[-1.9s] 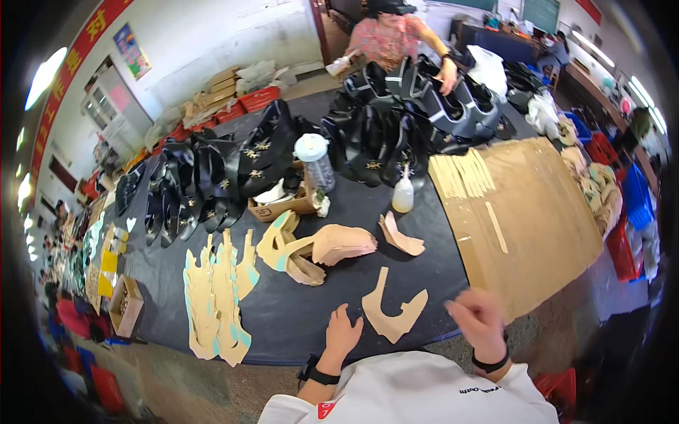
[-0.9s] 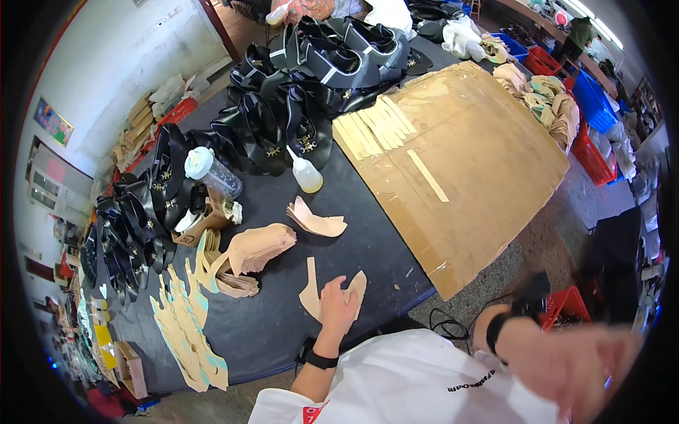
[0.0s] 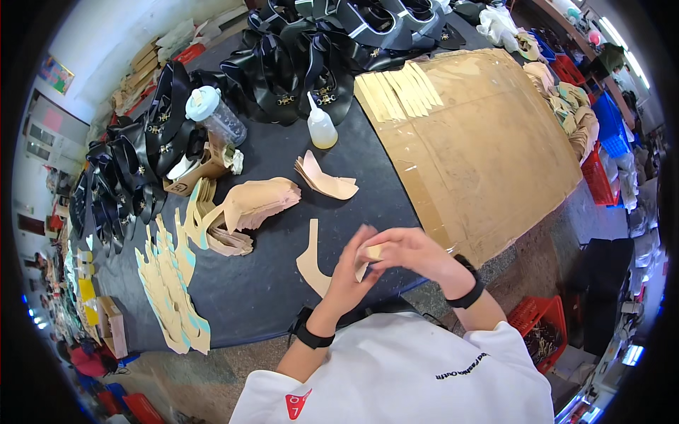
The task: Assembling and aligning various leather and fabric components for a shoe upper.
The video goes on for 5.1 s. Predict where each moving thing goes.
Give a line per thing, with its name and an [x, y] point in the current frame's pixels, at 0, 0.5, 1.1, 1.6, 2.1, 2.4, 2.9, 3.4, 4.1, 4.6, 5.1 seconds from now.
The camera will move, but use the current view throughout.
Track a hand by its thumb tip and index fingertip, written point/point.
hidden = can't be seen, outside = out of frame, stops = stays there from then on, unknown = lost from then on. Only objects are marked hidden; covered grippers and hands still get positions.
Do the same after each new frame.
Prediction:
tan U-shaped shoe upper piece: [316, 276] [316, 276] [316, 276] [316, 276] [316, 276] [316, 276] [316, 276] [316, 276] [316, 276] [306, 272] [254, 289]
narrow tan strap strip: [370, 254] [340, 258] [325, 253] [329, 254] [329, 255] [329, 256] [329, 257] [327, 255] [321, 260] [336, 261] [311, 280]
pinkish heel lining piece: [328, 181] [328, 181] [328, 181] [328, 181] [328, 181] [328, 181] [328, 181] [328, 181] [328, 181] [328, 179] [344, 154]
left hand: [373, 264]/[364, 235] [347, 279]/[348, 276] [337, 255]/[336, 254] [338, 255]/[335, 254] [339, 256]/[337, 255] [340, 256]/[337, 254] [340, 256]/[337, 254] [339, 255]/[335, 255] [299, 255]/[291, 253] [330, 290]/[296, 277] [284, 302]/[262, 284]
right hand: [385, 244]/[375, 236] [320, 231]/[322, 234] [359, 250]/[358, 244] [368, 263]/[367, 259] [370, 264]/[366, 261] [369, 266]/[365, 261] [359, 277]/[353, 264] [355, 276]/[349, 264] [358, 271]/[346, 255] [330, 172]/[340, 181] [338, 154]/[340, 152]

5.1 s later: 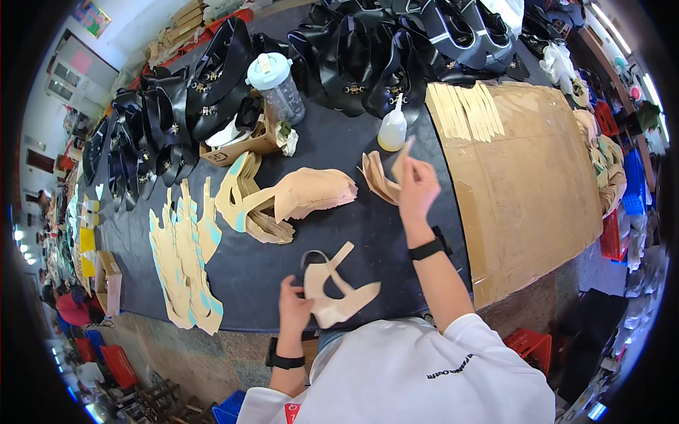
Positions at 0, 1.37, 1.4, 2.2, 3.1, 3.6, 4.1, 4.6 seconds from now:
tan U-shaped shoe upper piece: [329, 307] [332, 307] [332, 308] [334, 308] [307, 285] [269, 264] [235, 200] [231, 200]
narrow tan strap strip: [337, 279] [323, 241] [323, 241] [322, 241] [332, 262] [284, 277] [250, 192] [245, 190]
pinkish heel lining piece: [403, 161] [388, 239] [388, 239] [388, 240] [393, 236] [346, 253] [310, 196] [312, 190]
left hand: [310, 298]/[290, 276] [348, 256]/[348, 256] [348, 256]/[347, 256] [349, 256]/[348, 256] [327, 319]/[336, 307] [260, 270]/[268, 269] [232, 182]/[238, 176] [216, 223]/[207, 214]
right hand: [405, 163]/[406, 160] [373, 262]/[368, 255] [373, 262]/[368, 255] [368, 270]/[364, 255] [379, 263]/[371, 246] [355, 251]/[349, 246] [303, 175]/[301, 176] [264, 227]/[258, 219]

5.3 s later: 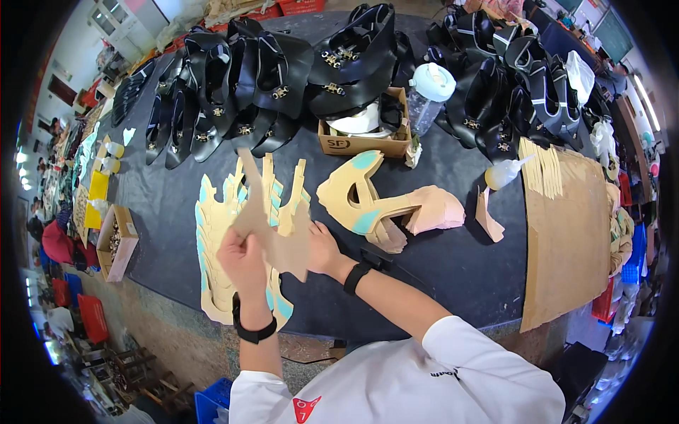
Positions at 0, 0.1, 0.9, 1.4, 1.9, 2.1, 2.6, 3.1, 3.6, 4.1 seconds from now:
tan U-shaped shoe upper piece: [274, 242] [304, 252] [464, 301] [501, 291] [556, 299] stops
narrow tan strap strip: hidden hidden hidden [533, 171] [496, 279] [489, 307] [444, 277] stops
left hand: [265, 229]/[265, 216] [273, 232]/[262, 205] [424, 302]/[423, 282] [458, 297]/[461, 292] [498, 290]/[499, 288] [486, 293]/[491, 297] [454, 292]/[454, 290] [442, 277]/[438, 277] stops
right hand: [303, 239]/[296, 227] [315, 235]/[299, 226] [529, 233]/[528, 230] [525, 190]/[529, 195] [518, 279]/[510, 276] [499, 281]/[490, 268] [450, 266]/[444, 253] [469, 280]/[466, 275] [468, 283]/[465, 278] [461, 294]/[460, 284]

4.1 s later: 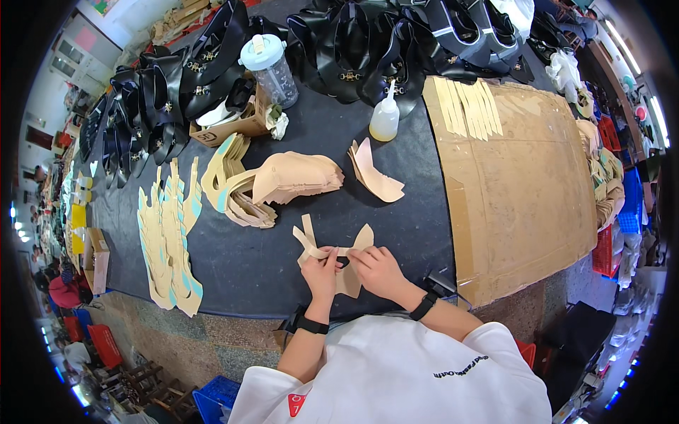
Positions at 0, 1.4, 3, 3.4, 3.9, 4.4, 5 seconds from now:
tan U-shaped shoe upper piece: [348, 280] [342, 282] [265, 273] [266, 262] stops
narrow tan strap strip: [331, 251] [315, 255] [263, 236] stops
pinkish heel lining piece: [377, 176] [361, 158] [352, 224] stops
left hand: [335, 249]/[334, 250] [324, 295]/[328, 289] [303, 236]/[303, 236] [312, 233]/[311, 233] stops
right hand: [361, 267]/[354, 255] [363, 162]/[366, 162] [340, 244]/[336, 237] [333, 239]/[328, 225] [331, 239]/[329, 233] [330, 239]/[330, 236] [327, 247]/[325, 233]

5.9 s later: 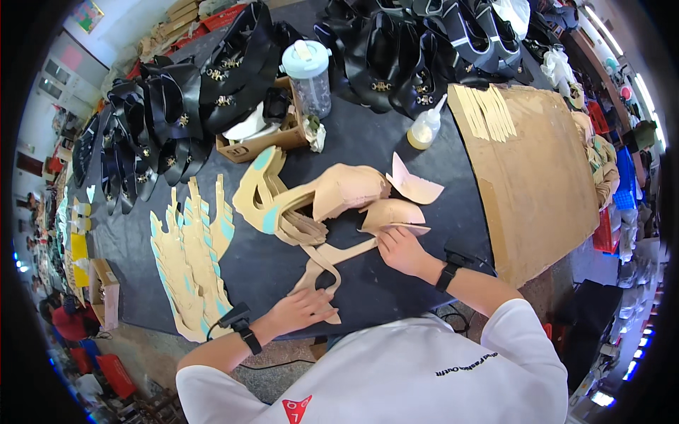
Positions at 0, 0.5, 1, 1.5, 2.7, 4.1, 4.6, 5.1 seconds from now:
tan U-shaped shoe upper piece: [310, 276] [278, 271] [257, 201] [253, 186] [261, 203] [250, 200] stops
narrow tan strap strip: [326, 265] [290, 243] [269, 188] stops
pinkish heel lining piece: [403, 230] [369, 255] [345, 199] [346, 190] stops
tan U-shaped shoe upper piece: hidden hidden hidden hidden hidden [210, 240] [210, 240] [219, 222]
left hand: [317, 312]/[335, 306] [267, 238]/[274, 233] [253, 177]/[249, 179] [255, 177]/[250, 164] [259, 185]/[263, 166] [364, 303]/[392, 292] [319, 290]/[366, 306] [242, 238]/[234, 223]
right hand: [384, 249]/[383, 240] [365, 234]/[357, 230] [335, 183]/[328, 179] [259, 227]/[261, 223] [279, 231]/[281, 231] [355, 286]/[342, 276] [370, 299]/[335, 290] [247, 258]/[240, 240]

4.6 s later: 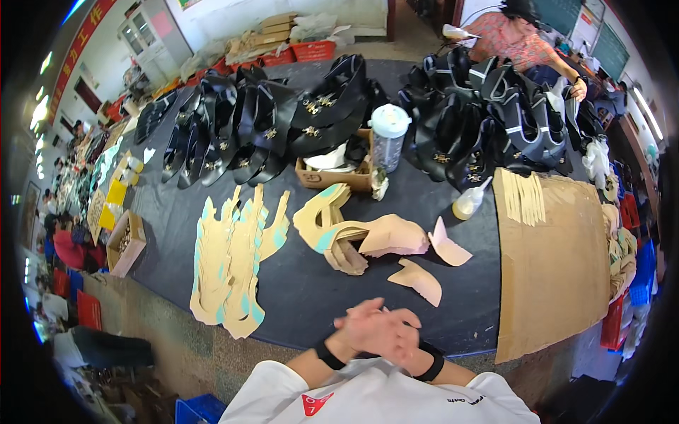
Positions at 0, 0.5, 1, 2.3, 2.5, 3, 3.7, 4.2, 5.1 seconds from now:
pinkish heel lining piece: [417, 280] [417, 280] [417, 280] [417, 280] [417, 280] [422, 280] [433, 275] stops
tan U-shaped shoe upper piece: [272, 235] [274, 228] [250, 218] [404, 337] [396, 325] [403, 335] [428, 325] [422, 328] [427, 336]
narrow tan strap strip: hidden hidden hidden hidden hidden hidden [510, 191] [502, 188] [457, 306]
left hand: [358, 300]/[392, 321] [287, 250]/[284, 235] [240, 226]/[244, 218] [379, 324]/[381, 316] [417, 325]/[417, 323] [396, 325]/[395, 316] [417, 314]/[419, 305] [417, 304]/[416, 297] [468, 268]/[479, 273]
right hand: [392, 323]/[365, 309] [290, 266]/[290, 250] [278, 252]/[276, 236] [420, 318]/[421, 312] [425, 315]/[425, 311] [429, 295]/[435, 289] [500, 219]/[502, 218] [503, 209]/[504, 208] [452, 325]/[442, 317]

